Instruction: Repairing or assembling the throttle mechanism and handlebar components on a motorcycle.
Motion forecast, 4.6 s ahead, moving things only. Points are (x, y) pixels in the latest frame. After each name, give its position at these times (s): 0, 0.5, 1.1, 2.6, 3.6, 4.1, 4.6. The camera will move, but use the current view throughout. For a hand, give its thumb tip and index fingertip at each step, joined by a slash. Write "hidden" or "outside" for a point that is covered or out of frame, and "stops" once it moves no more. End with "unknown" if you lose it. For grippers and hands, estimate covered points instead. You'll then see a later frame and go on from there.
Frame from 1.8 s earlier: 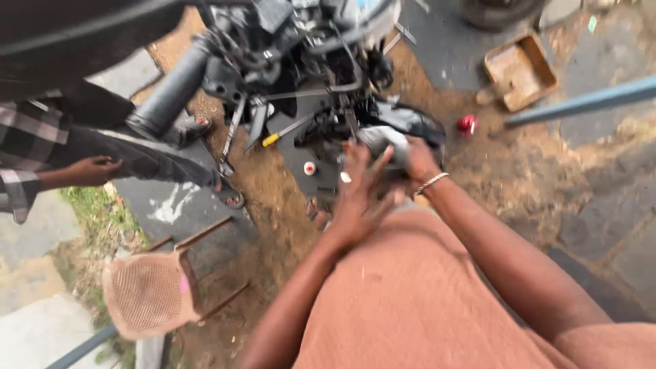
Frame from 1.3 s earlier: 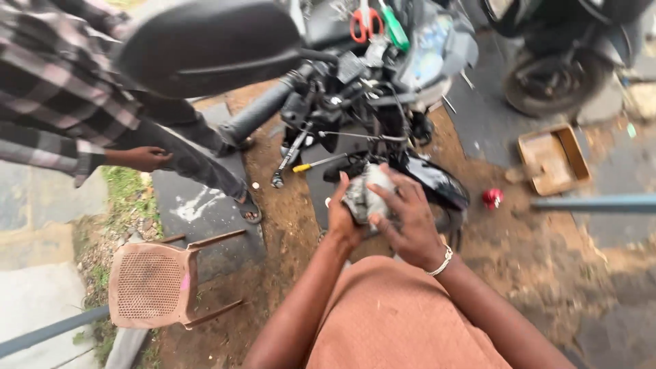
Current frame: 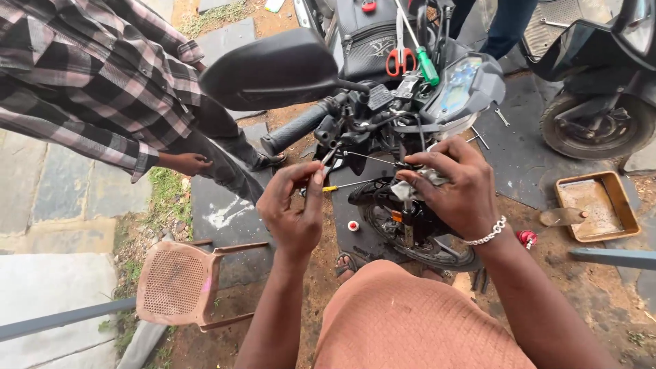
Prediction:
grey cloth rag: (418, 182) (432, 204) (533, 315) (414, 233) (383, 180) (367, 153) (378, 138)
black throttle grip: (295, 129) (295, 129) (324, 125) (331, 147) (282, 205) (285, 190) (290, 173)
motorcycle handlebar with mirror: (374, 94) (374, 94) (406, 83) (432, 34) (438, 73) (452, 56) (457, 50)
throttle cable: (400, 164) (411, 180) hidden (486, 155) stops
left hand: (318, 172)/(317, 166) (297, 172)/(292, 157) (304, 138)/(294, 127) (329, 152)/(338, 170) (288, 209)/(283, 214) (290, 196)/(287, 201) (296, 180)/(291, 185)
right hand: (400, 176)/(409, 157) (417, 198)/(422, 174) (545, 299)/(566, 302) (449, 223)/(443, 214) (402, 102)/(426, 89) (373, 161)/(390, 151) (411, 135)/(395, 119)

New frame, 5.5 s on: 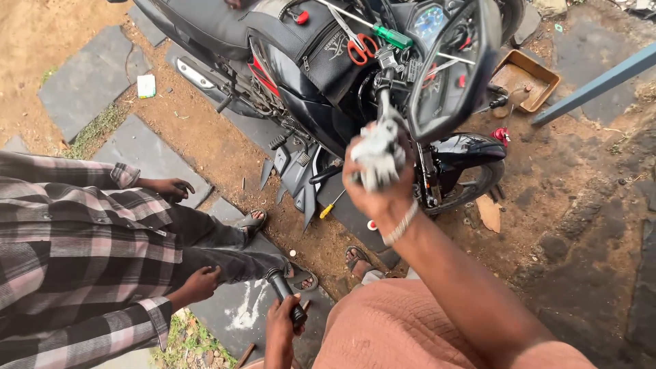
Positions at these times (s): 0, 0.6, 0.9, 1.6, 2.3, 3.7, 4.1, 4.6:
grey cloth rag: (377, 156) (368, 214) (441, 293) outside outside outside (423, 340) (317, 319)
black throttle grip: (286, 296) (323, 294) (307, 364) outside outside (273, 358) (283, 314) (271, 324)
motorcycle handlebar with mirror: (386, 70) (371, 145) stops
left hand: (295, 295)/(293, 304) (328, 316)/(321, 298) outside/(305, 355) outside (203, 368)/outside (240, 308)/(242, 329) (258, 287)/(256, 288) (246, 282)/(248, 296)
right hand: (403, 128)/(379, 130) (475, 292)/(451, 292) (456, 301)/(436, 301) outside outside (388, 364)/outside (436, 347)/(420, 322) (316, 286)/(299, 290)

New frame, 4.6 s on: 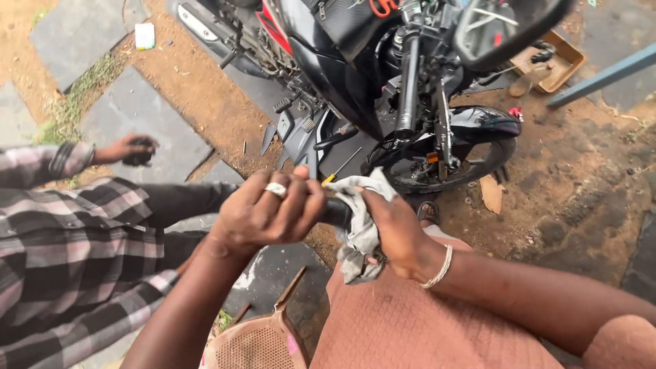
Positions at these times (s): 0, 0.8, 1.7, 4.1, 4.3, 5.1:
grey cloth rag: (361, 223) (510, 221) (467, 173) (461, 112) (512, 93) (493, 170)
black throttle grip: (326, 210) (339, 180) (512, 86) (512, 86) (512, 86) (460, 137)
red oil can: (516, 113) (516, 113) (516, 113) hidden hidden (590, 161)
motorcycle handlebar with mirror: (412, 26) (412, 26) (412, 26) (412, 26) (412, 26) (534, 6)
left hand: (302, 165)/(303, 181) (369, 186)/(349, 169) (349, 121)/(386, 141) (456, 105)/(443, 88) (542, 45)/(499, 52) (516, 166)/(480, 147)
right hand: (363, 189)/(342, 196) (524, 195)/(503, 193) (461, 196)/(468, 170) (588, 182)/(577, 175) unknown

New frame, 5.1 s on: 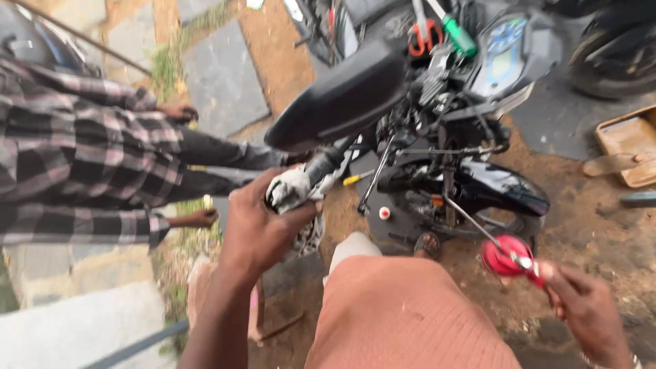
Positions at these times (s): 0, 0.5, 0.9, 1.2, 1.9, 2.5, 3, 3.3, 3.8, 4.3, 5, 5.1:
grey cloth rag: (297, 203) (300, 227) (307, 240) (304, 239) (306, 227) (332, 228) (354, 228) (357, 222) (347, 203) (330, 217) (306, 216) (322, 201)
black throttle grip: (318, 169) (322, 200) (328, 211) (326, 206) (322, 199) hidden hidden hidden hidden hidden hidden hidden
red oil can: (508, 257) (447, 216) (443, 216) (445, 212) (448, 207) (457, 196) (460, 196) (460, 196) (486, 214) (498, 235) (490, 233) (490, 236)
motorcycle handlebar with mirror: (433, 77) (439, 71) (431, 78) (432, 70) (438, 69) (447, 70) (446, 74) stops
left hand: (315, 207)/(302, 180) (325, 234)/(309, 200) (330, 245)/(314, 214) (330, 243)/(314, 212) (333, 231)/(315, 202) (359, 200)/(345, 166) (360, 190)/(353, 173) (362, 188)/(354, 170) (351, 157)/(361, 156) (336, 189)/(340, 166) (306, 162)/(330, 167) (333, 159)/(340, 163)
right hand: (549, 274)/(537, 274) (502, 229)/(487, 224) (500, 230)/(487, 226) (501, 227)/(489, 222) (499, 223)/(488, 219) (493, 219)/(483, 214) (485, 221)/(480, 215) (485, 219)/(482, 214) (513, 242)/(507, 235) (530, 261)/(520, 253) (519, 260)/(512, 252) (516, 263)/(511, 253)

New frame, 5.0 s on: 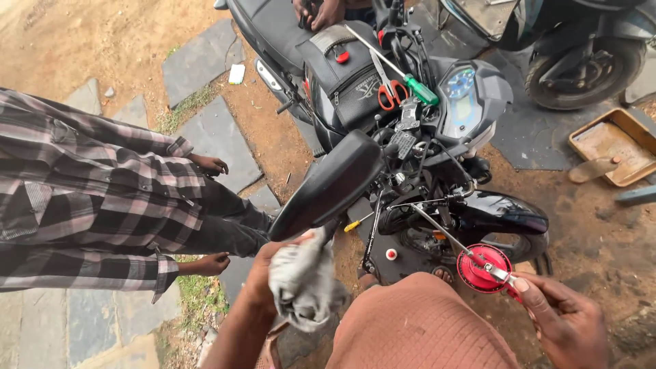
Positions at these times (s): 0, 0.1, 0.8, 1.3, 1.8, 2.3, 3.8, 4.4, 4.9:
grey cloth rag: (305, 285) (318, 268) (337, 254) (271, 265) (269, 267) (269, 267) (337, 256) (345, 277) (341, 277)
red oil can: (484, 269) (484, 272) (446, 265) (437, 259) (434, 258) (435, 254) stops
left hand: (296, 233)/(320, 232) (320, 226)/(328, 227) (318, 267)/(327, 216) (322, 266)/(329, 229) (335, 274)/(332, 229) (349, 285)/(330, 228) (345, 264)/(334, 242) (342, 250)/(334, 244) (338, 247)/(338, 236)
right hand: (523, 287)/(516, 279) (521, 290)/(515, 280) (491, 279)/(479, 269) (477, 267)/(469, 259) stops

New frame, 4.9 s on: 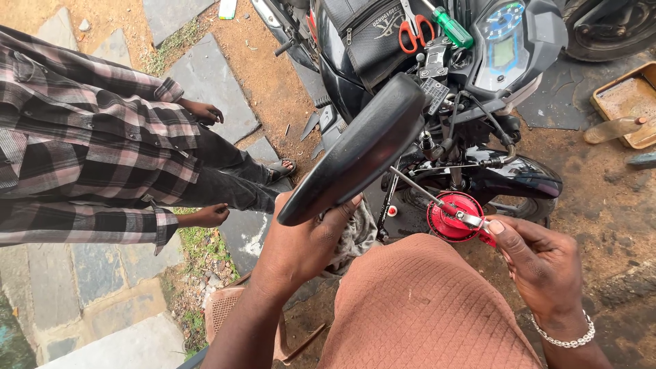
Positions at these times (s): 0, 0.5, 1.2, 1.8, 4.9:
grey cloth rag: (354, 236) (354, 205) (276, 200) (275, 206) (322, 229)
red oil can: (456, 217) (462, 222) (457, 217) (461, 214) (599, 233)
left hand: (353, 203)/(352, 191) (356, 212)/(346, 195) (350, 226)/(356, 186) (337, 208)/(350, 182) (246, 242)/(254, 231)
right hand: (498, 228)/(489, 220) (511, 233)/(500, 225) (499, 223)/(493, 215) (505, 223)/(498, 213) (520, 247)/(515, 243)

